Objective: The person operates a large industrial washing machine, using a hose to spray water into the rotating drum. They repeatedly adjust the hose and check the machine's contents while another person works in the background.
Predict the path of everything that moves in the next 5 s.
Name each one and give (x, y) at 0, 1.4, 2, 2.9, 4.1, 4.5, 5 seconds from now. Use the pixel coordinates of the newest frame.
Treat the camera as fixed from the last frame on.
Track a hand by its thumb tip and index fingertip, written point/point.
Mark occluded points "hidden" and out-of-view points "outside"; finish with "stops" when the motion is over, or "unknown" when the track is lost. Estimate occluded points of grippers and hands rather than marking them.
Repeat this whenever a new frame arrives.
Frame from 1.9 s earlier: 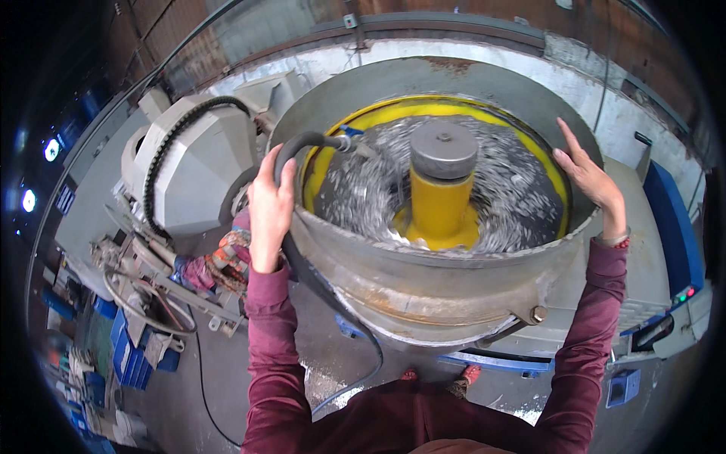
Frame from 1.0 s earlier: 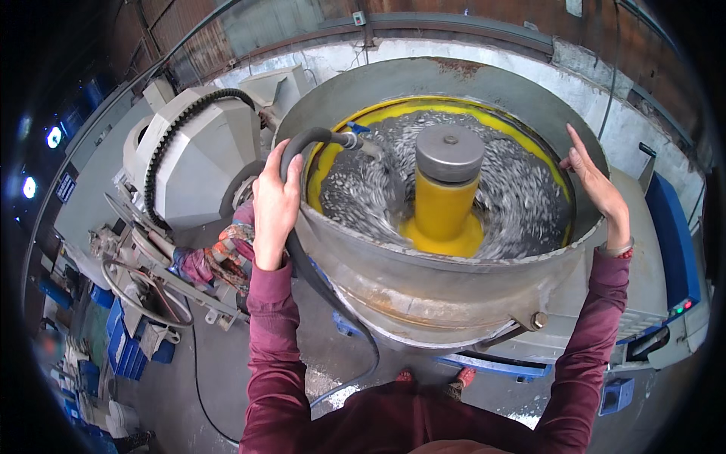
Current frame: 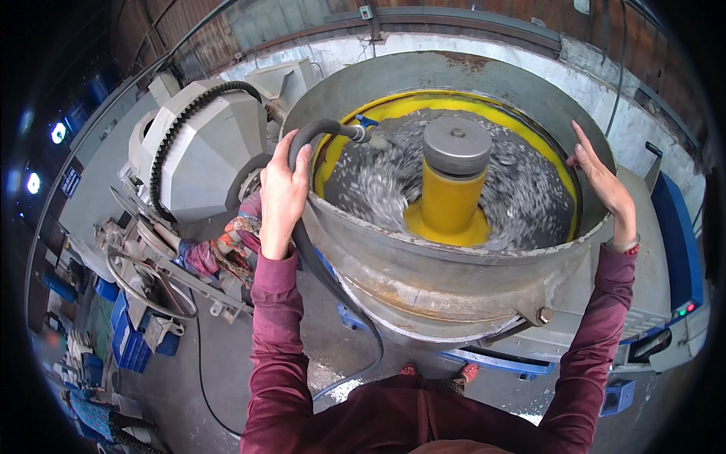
right hand: (577, 147)/(573, 125) (565, 165)/(571, 123) stops

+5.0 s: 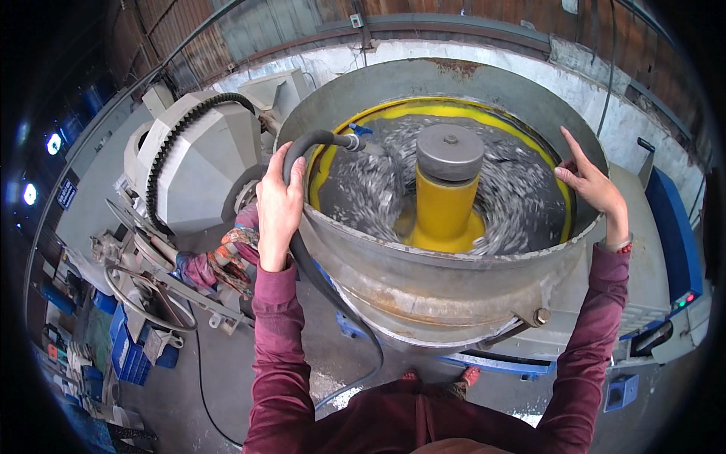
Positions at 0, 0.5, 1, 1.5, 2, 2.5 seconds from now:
black water hose with blue valve: (298, 148) (297, 147) (298, 147) (297, 148) (295, 149) (322, 141)
left hand: (299, 159)/(289, 146) (299, 160)/(289, 147) (300, 160)/(288, 145) (299, 160)/(288, 145) (299, 160)/(286, 146) (319, 157)/(311, 149)
right hand: (556, 171)/(562, 128) (555, 171)/(562, 128) (556, 170)/(563, 128) (556, 169)/(564, 126) (556, 171)/(563, 127) (569, 183)/(578, 139)

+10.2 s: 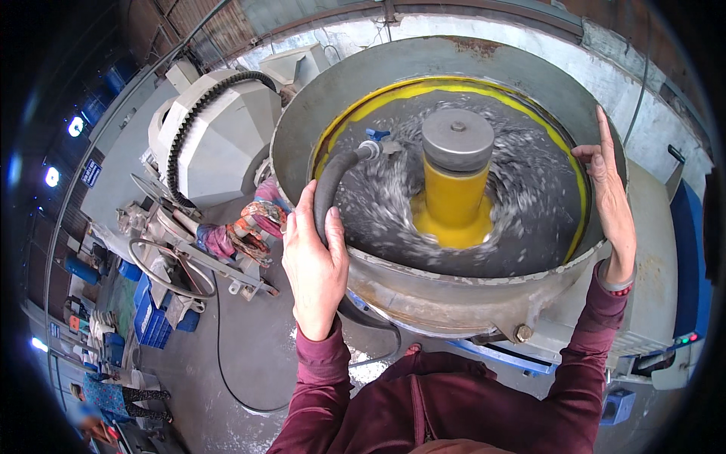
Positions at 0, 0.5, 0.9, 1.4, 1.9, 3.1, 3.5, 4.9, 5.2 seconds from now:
black water hose with blue valve: (329, 182) (327, 185) (328, 183) (330, 181) (331, 180) (329, 182) (329, 184) (328, 431) (331, 433)
left hand: (333, 210)/(311, 183) (336, 209)/(311, 180) (336, 209)/(309, 181) (336, 211)/(311, 183) (332, 209)/(312, 181) (334, 210)/(309, 182) (338, 210)/(312, 181) (349, 177)/(327, 168) (350, 173)/(328, 166)

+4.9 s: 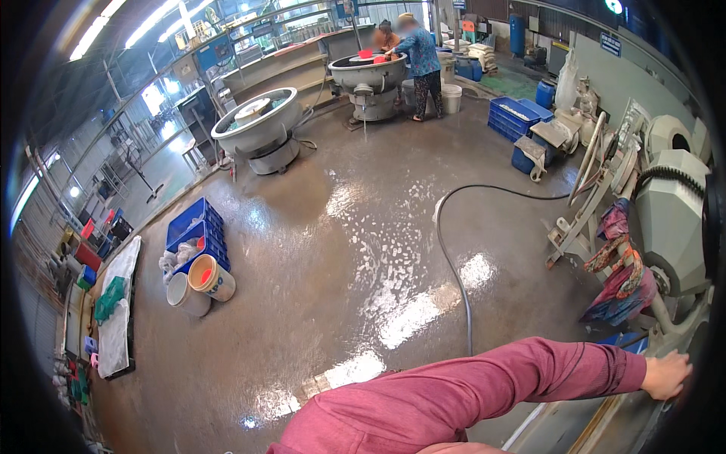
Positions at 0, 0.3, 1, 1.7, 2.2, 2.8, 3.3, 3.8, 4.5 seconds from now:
black water hose with blue valve: (466, 306) (461, 307) (479, 279) hidden hidden hidden hidden hidden hidden

